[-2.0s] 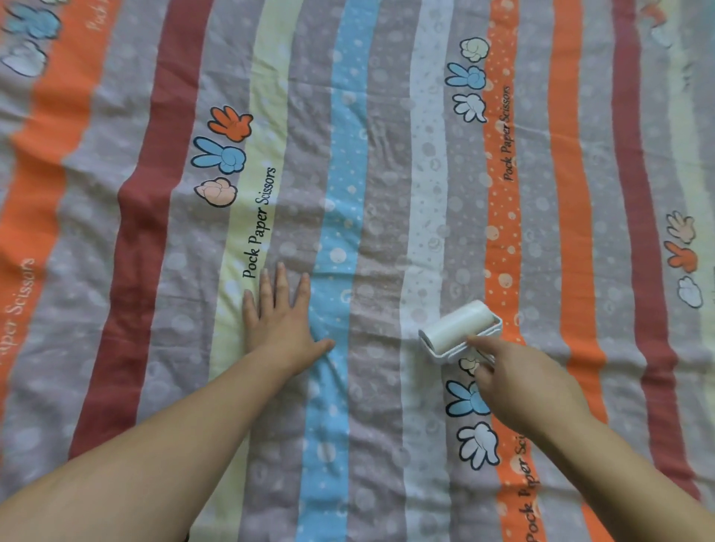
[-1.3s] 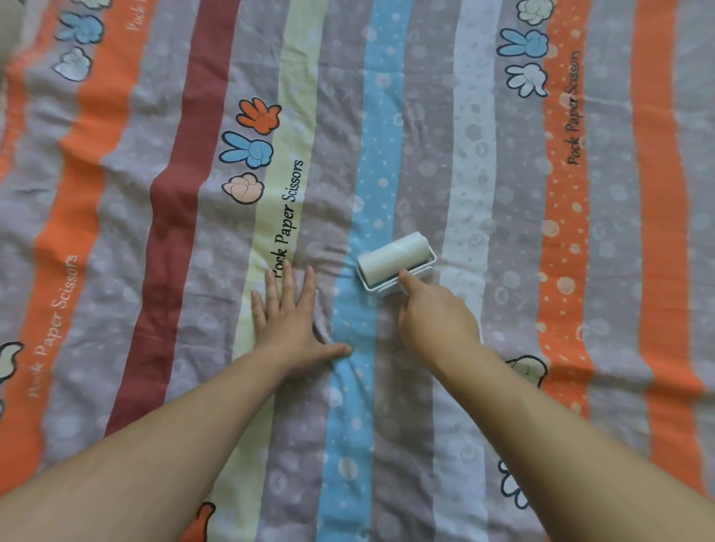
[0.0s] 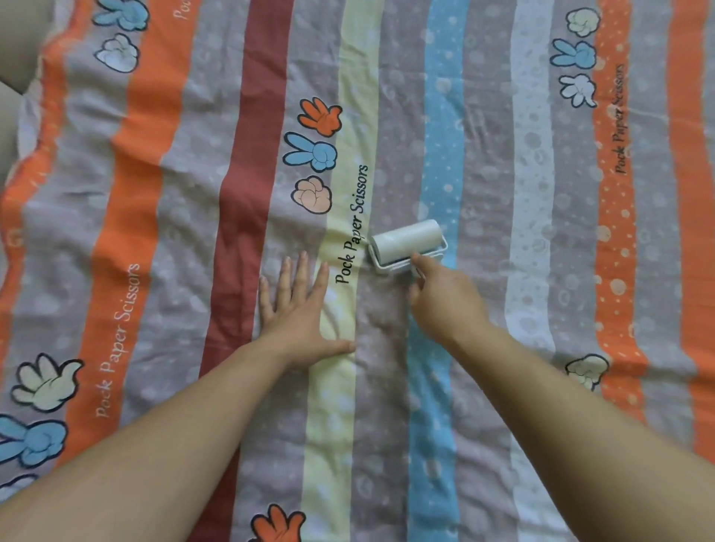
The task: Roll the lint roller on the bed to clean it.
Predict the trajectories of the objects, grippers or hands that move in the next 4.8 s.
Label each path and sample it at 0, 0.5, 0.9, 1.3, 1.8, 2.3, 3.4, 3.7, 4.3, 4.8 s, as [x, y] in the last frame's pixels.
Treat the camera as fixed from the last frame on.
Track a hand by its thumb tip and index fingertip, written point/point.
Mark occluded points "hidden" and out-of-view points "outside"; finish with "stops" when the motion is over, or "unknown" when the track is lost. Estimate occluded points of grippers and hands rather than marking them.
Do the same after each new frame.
white lint roller: [408, 245] [448, 347] [385, 235] [322, 202] [376, 300] [385, 293] [338, 318] [309, 277] [215, 236] [269, 323]
left hand: [357, 345]/[322, 260] [343, 326]/[323, 267] [320, 320]/[274, 245] [315, 331]/[255, 243] [317, 343]/[260, 245] [285, 317]/[231, 242] [261, 332]/[198, 252] [208, 298]/[152, 245] [166, 294]/[151, 240] [159, 287]/[121, 245]
right hand: [419, 278]/[411, 254] [467, 381]/[453, 347] [404, 278]/[392, 238] [340, 236]/[331, 212] [396, 337]/[381, 300] [417, 319]/[392, 288] [353, 345]/[346, 320] [334, 304]/[318, 277] [230, 269]/[226, 243] [289, 355]/[277, 327]

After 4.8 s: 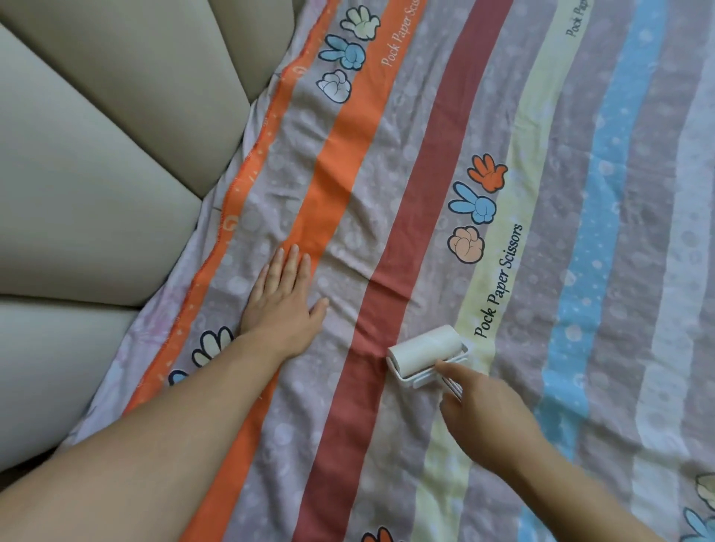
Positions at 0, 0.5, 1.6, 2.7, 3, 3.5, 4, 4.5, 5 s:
white lint roller: [428, 353] [342, 176] [329, 195] [327, 320] [241, 216] [301, 287] [348, 342] [223, 300] [331, 409]
left hand: [325, 292]/[300, 247] [281, 278]/[254, 229] [267, 292]/[225, 245] [234, 321]/[219, 276] [233, 350]/[219, 298] [232, 337]/[196, 303] [217, 358]/[195, 314] [231, 396]/[194, 363] [224, 385]/[187, 355]
right hand: [450, 391]/[431, 358] [346, 208]/[347, 183] [342, 231]/[335, 203] [345, 351]/[335, 316] [264, 249]/[253, 216] [329, 313]/[308, 295] [380, 351]/[353, 334] [250, 332]/[238, 314] [358, 437]/[338, 421]

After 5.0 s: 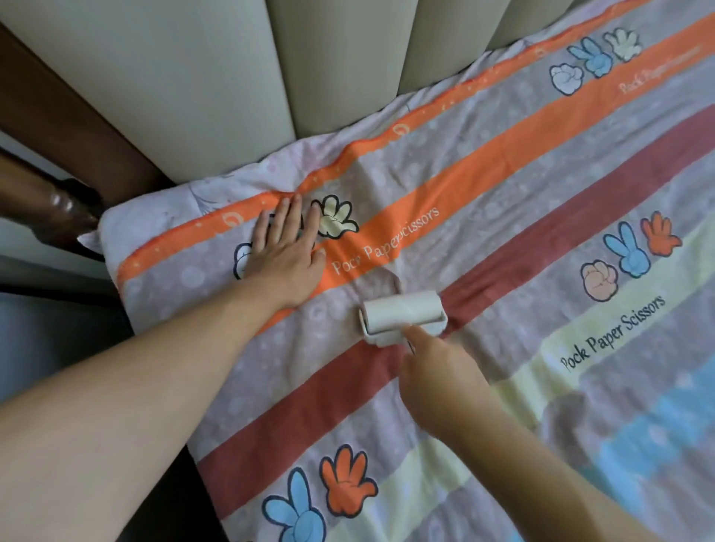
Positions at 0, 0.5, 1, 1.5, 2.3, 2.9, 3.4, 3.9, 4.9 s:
white lint roller: [403, 315] [394, 215] [364, 252] [408, 393] [449, 398] [555, 350] [522, 432] [574, 475] [503, 425]
left hand: [318, 243]/[309, 198] [286, 249]/[272, 204] [290, 264]/[278, 217] [317, 268]/[278, 218] [359, 332]/[357, 283] [424, 392]/[420, 322] [425, 397]/[422, 324] [429, 401]/[429, 342] [355, 347]/[334, 295]
right hand: [414, 352]/[399, 331] [406, 249]/[392, 219] [372, 285]/[364, 273] [426, 437]/[405, 400] [453, 450]/[443, 409] [555, 392]/[544, 352] [516, 481]/[510, 455] [590, 529]/[564, 480] [522, 488]/[500, 433]

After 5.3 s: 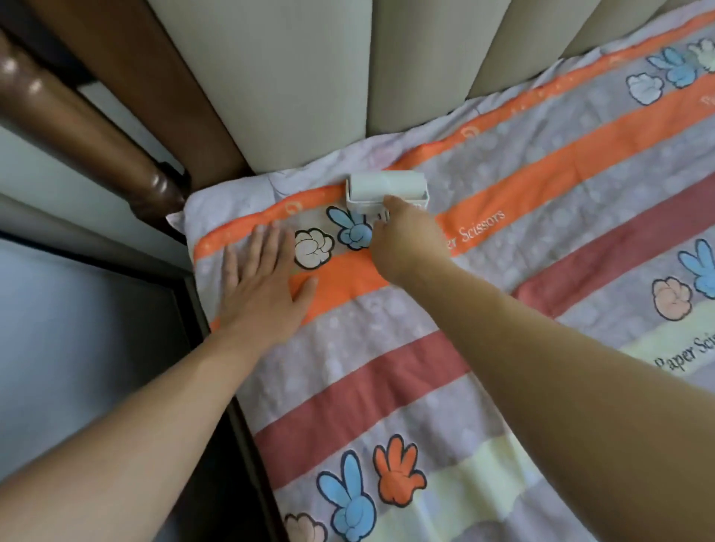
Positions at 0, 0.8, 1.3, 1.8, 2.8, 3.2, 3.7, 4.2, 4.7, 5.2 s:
white lint roller: [387, 189] [413, 393] [318, 224] [386, 387] [338, 365] [278, 315] [273, 328] [368, 455] [296, 380] outside
left hand: [310, 272]/[284, 224] [292, 263]/[275, 220] [259, 280]/[240, 240] [260, 276]/[239, 239] [224, 300]/[209, 275] [194, 297]/[211, 277] [193, 296]/[238, 282] [208, 316]/[215, 296] [235, 407]/[255, 368] [275, 415]/[241, 377]
right hand: [385, 226]/[384, 208] [439, 426]/[412, 390] [331, 259]/[322, 238] [410, 427]/[386, 385] [363, 400]/[340, 360] [306, 357]/[284, 321] [294, 361]/[275, 324] [404, 508]/[373, 461] [320, 415]/[298, 378] outside/[422, 539]

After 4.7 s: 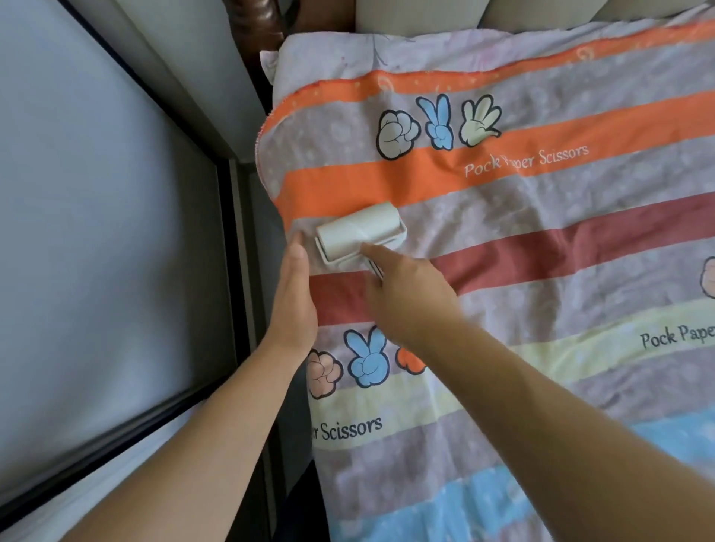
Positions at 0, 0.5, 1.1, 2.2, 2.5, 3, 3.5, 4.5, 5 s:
white lint roller: [360, 232] [431, 400] [352, 256] [301, 236] [363, 376] [456, 522] [509, 404] [622, 354] outside
left hand: [299, 238]/[315, 221] [338, 252]/[301, 225] [273, 279]/[313, 273] [265, 314]/[276, 301] [278, 305]/[295, 297] [354, 318]/[326, 275] [428, 329]/[438, 287] [521, 395]/[512, 366] [540, 425]/[557, 369]
right hand: [374, 267]/[359, 234] [450, 443]/[433, 396] [369, 295]/[353, 257] [309, 273]/[305, 243] [373, 426]/[363, 374] outside/[454, 524] [509, 447]/[498, 408] [614, 390]/[616, 351] outside

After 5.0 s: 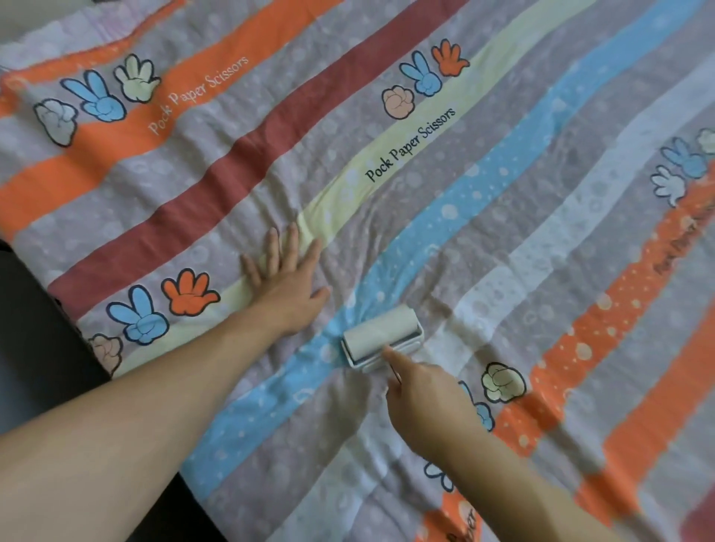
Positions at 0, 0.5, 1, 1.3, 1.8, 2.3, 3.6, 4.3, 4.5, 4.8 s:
white lint roller: [382, 335] [413, 209] [429, 301] [455, 369] [462, 197] [482, 344] [556, 446] [463, 276] [472, 325] [518, 452]
left hand: [326, 284]/[316, 235] [372, 314]/[333, 244] [339, 295]/[322, 259] [386, 298]/[370, 253] [427, 334]/[379, 268] [396, 336]/[382, 284] [465, 394]/[434, 332] [413, 382]/[391, 330] [398, 382]/[383, 333] [413, 404]/[396, 362]
right hand: [392, 374]/[379, 339] [419, 240]/[411, 217] [437, 339]/[431, 331] [471, 406]/[452, 385] [469, 219]/[463, 205] [495, 379]/[483, 365] [567, 491]/[549, 453] [472, 306]/[459, 287] [489, 360]/[471, 339] [539, 497]/[514, 466]

